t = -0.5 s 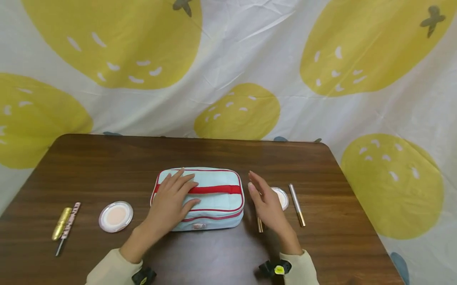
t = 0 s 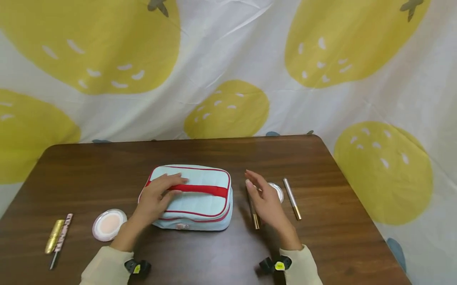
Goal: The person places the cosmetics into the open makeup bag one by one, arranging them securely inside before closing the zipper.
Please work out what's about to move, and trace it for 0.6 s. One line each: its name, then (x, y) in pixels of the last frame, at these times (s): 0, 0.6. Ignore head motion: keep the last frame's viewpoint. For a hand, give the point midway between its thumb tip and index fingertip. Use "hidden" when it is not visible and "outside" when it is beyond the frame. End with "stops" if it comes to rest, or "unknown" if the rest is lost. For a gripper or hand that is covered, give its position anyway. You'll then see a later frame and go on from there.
left hand: (189, 185) (181, 191)
right hand: (248, 176) (236, 185)

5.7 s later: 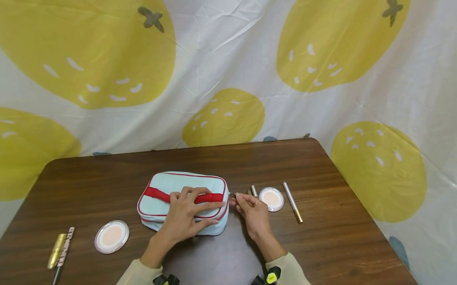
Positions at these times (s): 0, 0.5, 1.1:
light blue makeup bag with red handle and lining: (184, 203) (183, 197) (186, 191)
left hand: (224, 208) (225, 200) (218, 192)

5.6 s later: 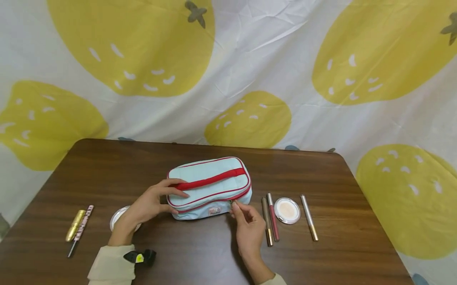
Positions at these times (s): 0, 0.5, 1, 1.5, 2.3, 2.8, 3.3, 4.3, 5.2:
light blue makeup bag with red handle and lining: (209, 187) (213, 186) (214, 184) (215, 182) (216, 183) (216, 185) (209, 181) (208, 178) (217, 177)
left hand: (189, 201) (196, 204) (202, 203) (212, 202) (200, 201) (208, 206) (210, 199) (208, 201) (206, 200)

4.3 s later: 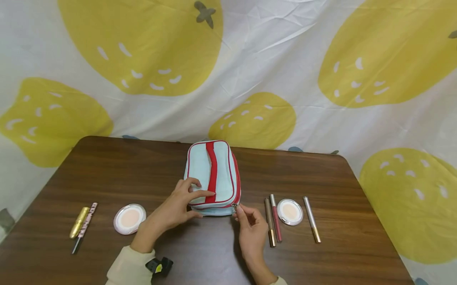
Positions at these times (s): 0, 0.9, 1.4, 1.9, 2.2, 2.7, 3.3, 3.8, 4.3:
light blue makeup bag with red handle and lining: (212, 178) (221, 177) (223, 177) (220, 180) (218, 181) (215, 178) stops
left hand: (211, 201) (209, 199) (216, 197) (222, 202) (224, 201) (223, 197) (228, 196) (215, 194) (211, 190)

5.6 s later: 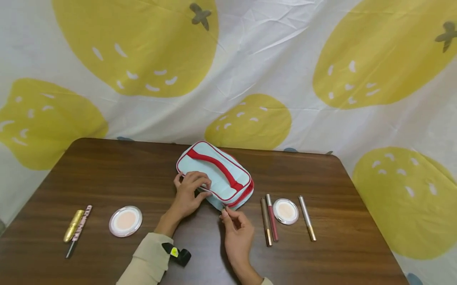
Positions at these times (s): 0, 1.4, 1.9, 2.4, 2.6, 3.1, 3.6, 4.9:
light blue makeup bag with red handle and lining: (215, 176) (215, 176) (211, 178) (213, 175) (212, 175) (210, 182) (208, 184) (205, 185)
left hand: (215, 188) (215, 188) (207, 192) (238, 194) (237, 191) (224, 203) (229, 203) (230, 196)
right hand: (227, 206) (216, 206) (233, 209) (261, 189) (262, 187) (253, 187) (246, 186) (238, 188)

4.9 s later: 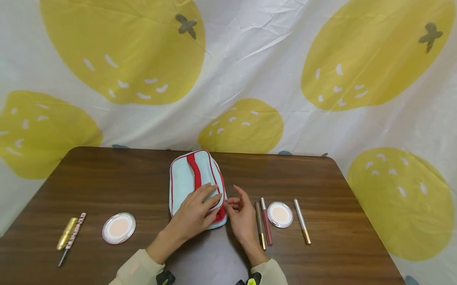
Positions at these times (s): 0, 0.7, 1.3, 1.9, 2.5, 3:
light blue makeup bag with red handle and lining: (199, 189) (203, 190) (199, 190) (194, 191) (191, 192) (192, 197)
left hand: (223, 200) (206, 188) (174, 185) (157, 195) (148, 202) (146, 209)
right hand: (231, 192) (236, 194) (242, 198) (245, 197) (245, 197) (245, 202)

